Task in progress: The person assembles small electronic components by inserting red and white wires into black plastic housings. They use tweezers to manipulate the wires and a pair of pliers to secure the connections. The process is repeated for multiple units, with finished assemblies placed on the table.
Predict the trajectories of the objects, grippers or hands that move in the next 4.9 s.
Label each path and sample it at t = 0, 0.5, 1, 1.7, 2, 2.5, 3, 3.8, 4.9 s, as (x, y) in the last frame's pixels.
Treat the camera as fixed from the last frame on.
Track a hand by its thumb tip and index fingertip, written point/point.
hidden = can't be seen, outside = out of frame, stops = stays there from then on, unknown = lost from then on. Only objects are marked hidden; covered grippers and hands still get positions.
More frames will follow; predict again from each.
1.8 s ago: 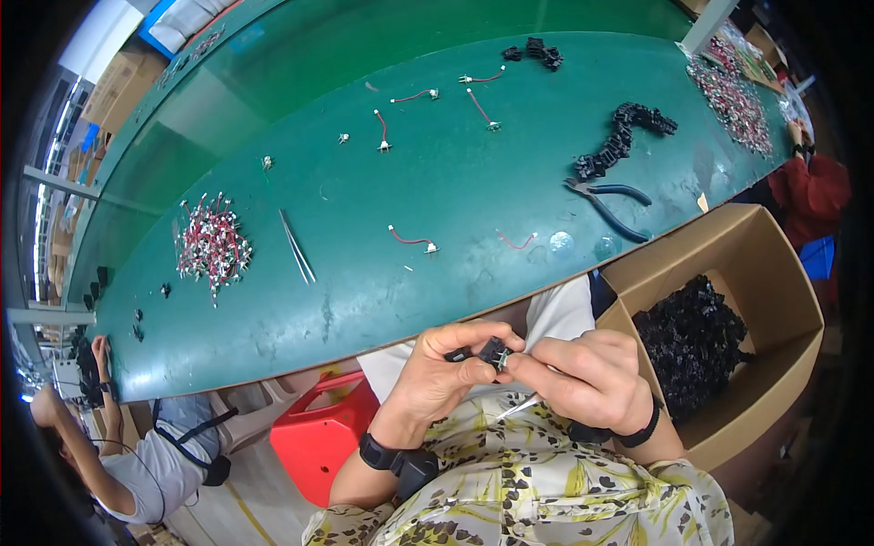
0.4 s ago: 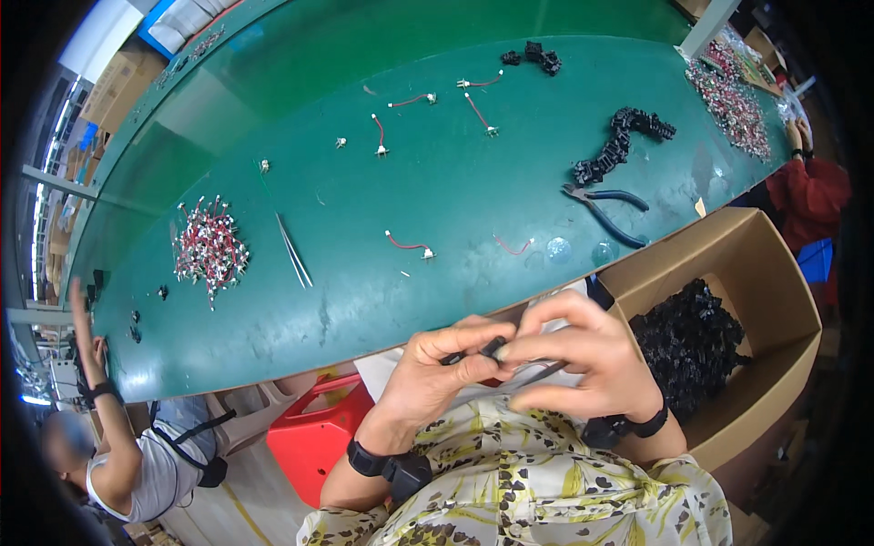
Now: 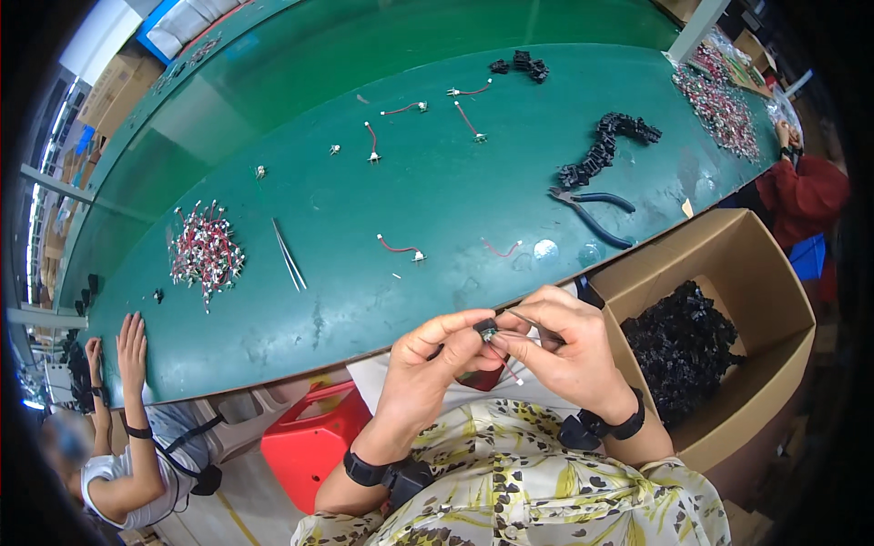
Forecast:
metal tweezers: (535, 326) (501, 339) (492, 333) (489, 308) (463, 262) (466, 300) (487, 303) (453, 336) (427, 250)
black plastic housing: (485, 329) (473, 332) (467, 326) hidden hidden hidden hidden hidden hidden
red wire with connector: (505, 363) (497, 350) (482, 336) (243, 325) hidden hidden hidden hidden hidden
black plastic housing: (437, 356) (431, 354) (429, 352) (424, 329) (422, 319) (418, 301) (426, 306) (420, 340) (390, 302)
red wire with connector: (399, 250) (399, 250) (399, 250) (399, 250) (399, 250) (399, 250) (399, 250) (399, 250) (401, 268)
left hand: (480, 338)/(487, 309) (476, 345)/(479, 315) (473, 338)/(473, 314) (213, 331)/(213, 313) (154, 320)/(158, 306) (399, 309)/(419, 269) (415, 310)/(424, 284) (399, 337)/(413, 326) (389, 323)/(387, 284)
right hand: (507, 342)/(503, 318) (516, 348)/(518, 333) (506, 342)/(504, 328) (472, 325)/(482, 300) (442, 276)/(453, 252) (440, 313)/(435, 283) (454, 320)/(455, 303) (442, 354)/(426, 335) (420, 265)/(434, 243)

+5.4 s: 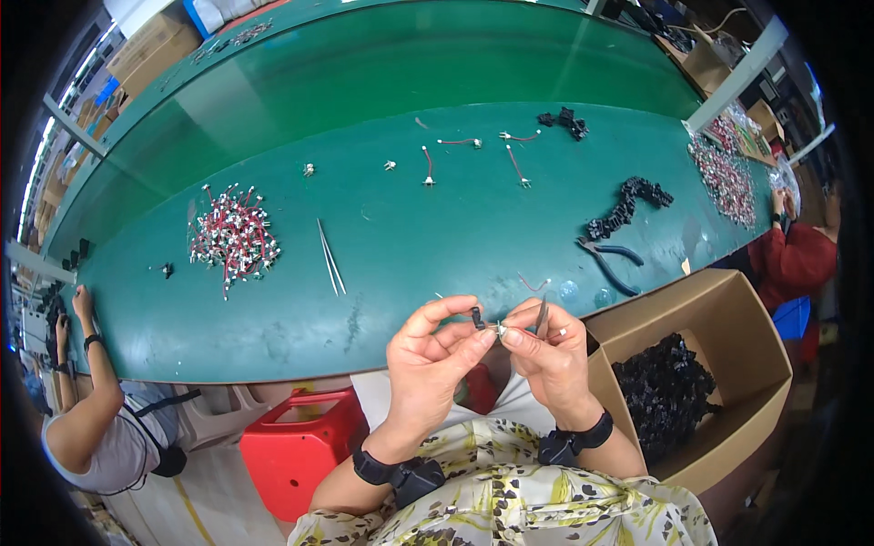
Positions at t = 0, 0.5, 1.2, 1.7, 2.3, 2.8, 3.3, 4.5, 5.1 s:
metal tweezers: (541, 318) (561, 364) (562, 382) (555, 386) (558, 347) (526, 356) (520, 351) (499, 339) (503, 336)
black plastic housing: (477, 317) (502, 337) (514, 347) (516, 361) (511, 345) (499, 351) (494, 349) (478, 345) (457, 336)
red wire with connector: (503, 329) (526, 356) (543, 350) (535, 364) (525, 379) (529, 375) (514, 354) hidden hidden
left hand: (484, 338)/(471, 299) (507, 356)/(500, 320) (515, 361)/(526, 322) (519, 375)/(531, 340) (511, 355)/(518, 328) (505, 363)/(515, 335) (506, 359)/(510, 332) (486, 349)/(488, 329) (459, 349)/(457, 322)
right hand: (508, 333)/(511, 325) (535, 364)/(534, 345) (563, 364)/(552, 346) (551, 369)/(547, 357) (534, 360)/(536, 339) (541, 368)/(543, 350) (527, 363)/(526, 346) (513, 347)/(507, 335) (499, 345)/(494, 325)

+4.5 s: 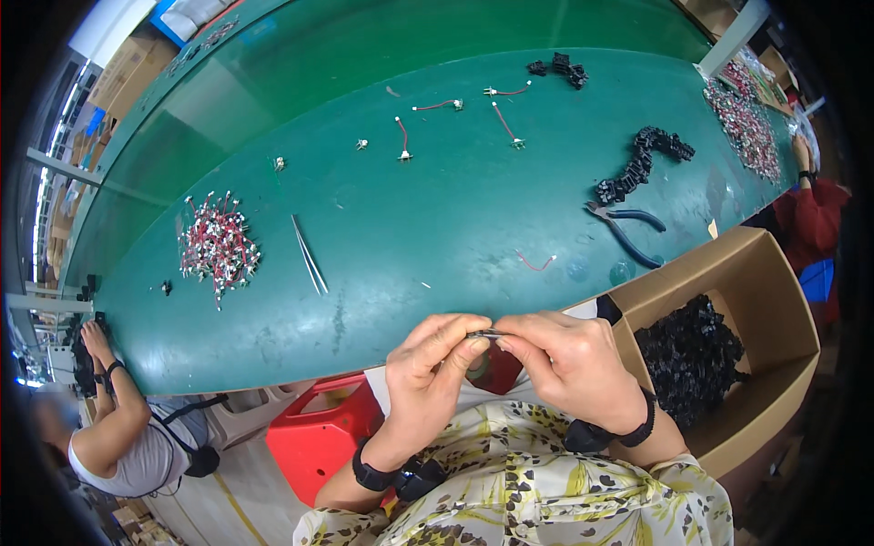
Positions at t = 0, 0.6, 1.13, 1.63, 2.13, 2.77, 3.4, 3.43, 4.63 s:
metal tweezers: (494, 333) (497, 331) (415, 351) (433, 307) (506, 292) (546, 304) (638, 188) (634, 182) hidden
black plastic housing: (479, 333) (458, 322) (427, 333) (175, 319) (123, 336) stops
pile of red and white wires: (218, 243) (218, 243) (218, 243) (218, 243) (235, 227) (239, 223) (407, 187) stops
bunch of black plastic housings: (609, 191) (609, 191) (609, 191) (609, 191) (609, 191) (609, 191) (609, 191) (609, 191) (497, 331)
left hand: (482, 343)/(482, 321) (453, 344)/(446, 316) (414, 357)/(405, 333) (174, 326)/(139, 319) (260, 233)/(227, 203) (247, 190)/(240, 183) (448, 216)/(416, 149) (462, 218)/(439, 149) (474, 326)/(504, 299)
right hand: (511, 342)/(504, 328) (493, 343)/(487, 319) (430, 356)/(428, 342) (434, 319)/(438, 299) (495, 306)/(500, 277) (539, 315)/(541, 294) (642, 204)/(638, 173) (641, 202)/(637, 171) (520, 343)/(507, 310)

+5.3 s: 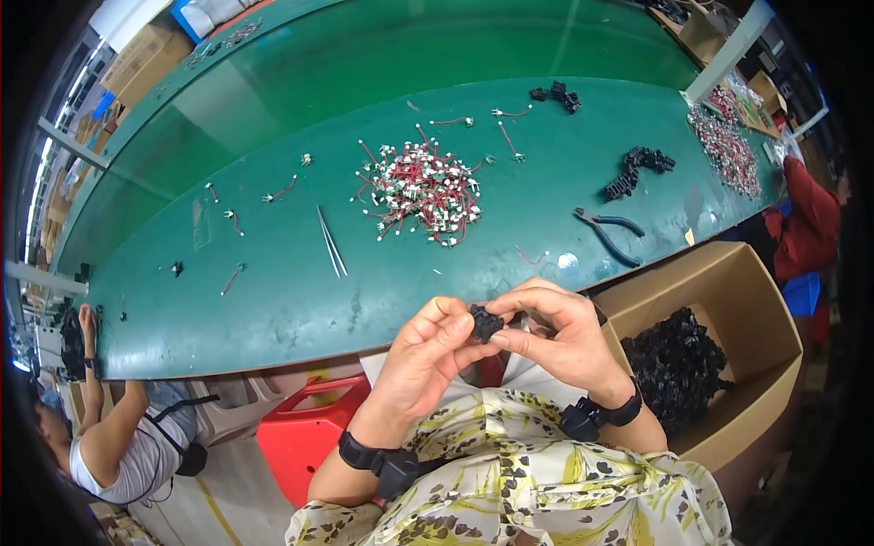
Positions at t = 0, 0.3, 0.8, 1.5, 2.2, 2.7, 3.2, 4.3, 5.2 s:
metal tweezers: (533, 324) (542, 309) (540, 300) (479, 237) (466, 235) (484, 276) (530, 275) (567, 362) (553, 356)
bunch of black plastic housings: (483, 324) (486, 325) (467, 338) (439, 318) (433, 301) (429, 289) (431, 311) hidden (464, 343)
black plastic housing: hidden hidden (492, 290) (455, 288) (440, 278) (440, 255) (453, 273) (524, 328) (530, 316)
red wire with connector: hidden hidden hidden hidden (448, 232) (463, 255) (479, 283) (523, 335) (519, 336)
left hand: (459, 316)/(473, 308) (467, 309)/(489, 303) (462, 293)/(493, 294) (466, 321)/(474, 282) (449, 301)/(451, 269) (462, 266)/(445, 243) (475, 290)/(452, 259) (504, 353)/(504, 309) (508, 343)/(513, 312)
right hand: (501, 341)/(493, 308) (507, 332)/(497, 306) (506, 313)/(498, 281) (482, 240)/(475, 224) (459, 245)/(458, 231) (484, 271)/(473, 257) (492, 290)/(488, 278) (538, 345)/(537, 330) (537, 342)/(537, 326)

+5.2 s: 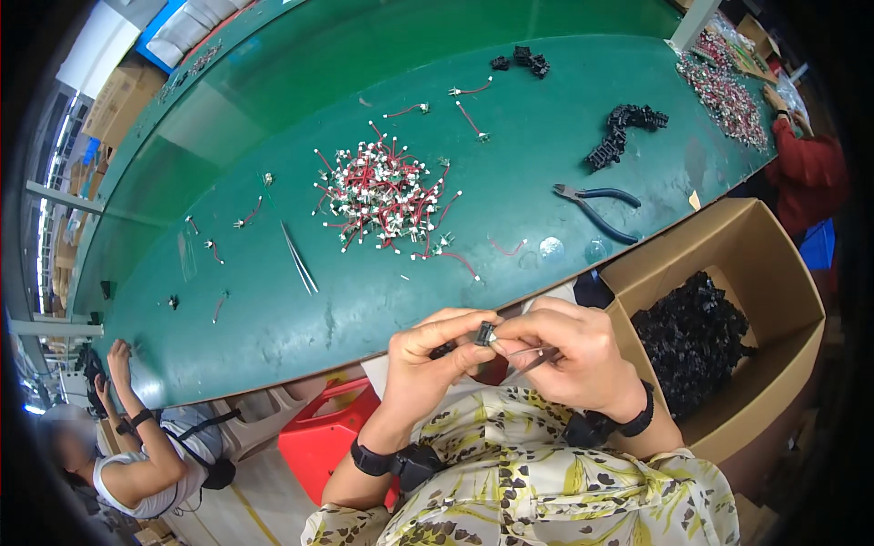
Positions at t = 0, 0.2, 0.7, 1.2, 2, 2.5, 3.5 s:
metal tweezers: (533, 363) (516, 300) (548, 313) (507, 329) (508, 306) (490, 318) (523, 319)
bunch of black plastic housings: (441, 351) hidden hidden hidden hidden (413, 316) (461, 320)
black plastic housing: (483, 333) (481, 314) (483, 327) (486, 326) (198, 319) (138, 309) (138, 309)
red wire with connector: (494, 341) (496, 357) (506, 347) (499, 336) (213, 313) hidden hidden
left hand: (486, 348)/(488, 314) (480, 332)/(489, 297) (486, 337)/(487, 301) (488, 338)/(491, 311) (207, 321)/(192, 308) (389, 309)/(421, 273) (471, 339)/(454, 296)
right hand: (516, 347)/(510, 332) (527, 323)/(528, 296) (524, 327)/(523, 312) (522, 341)/(521, 326) (489, 318)/(490, 292) (462, 334)/(457, 296) (490, 341)/(485, 299)

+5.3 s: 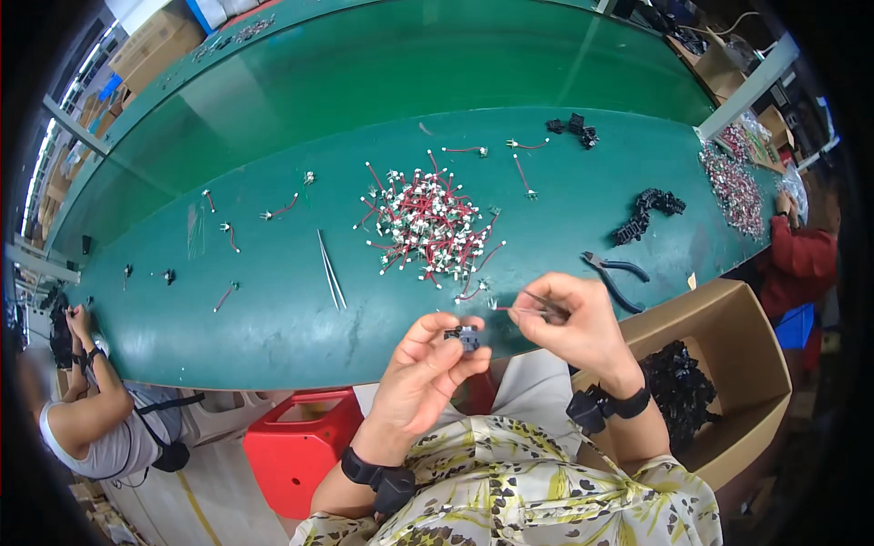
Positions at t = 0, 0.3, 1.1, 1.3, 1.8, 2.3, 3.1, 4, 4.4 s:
metal tweezers: (546, 307) (551, 370) (572, 359) (574, 361) (574, 388) (571, 389) (562, 394) (562, 387) (559, 382)
bunch of black plastic housings: (464, 337) (473, 347) (498, 364) (505, 364) (512, 361) (515, 357) (510, 364) stops
red wire with connector: (507, 308) (517, 361) (537, 370) (537, 370) (538, 362) (545, 360) (534, 369) stops
left hand: (451, 345)/(453, 318) (492, 358)/(474, 327) (498, 378)/(501, 340) (490, 370)/(499, 340) (496, 366)/(506, 339) (500, 365)/(513, 336) (507, 387)/(507, 345) (506, 385)/(515, 344) (510, 385)/(519, 347)
right hand: (520, 319)/(522, 308) (524, 370)/(532, 364) (549, 373)/(539, 374) (550, 373)/(539, 374) (545, 376)/(548, 356) (554, 377)/(557, 359) (543, 385)/(545, 368) (549, 387)/(545, 370) (550, 385)/(546, 369)

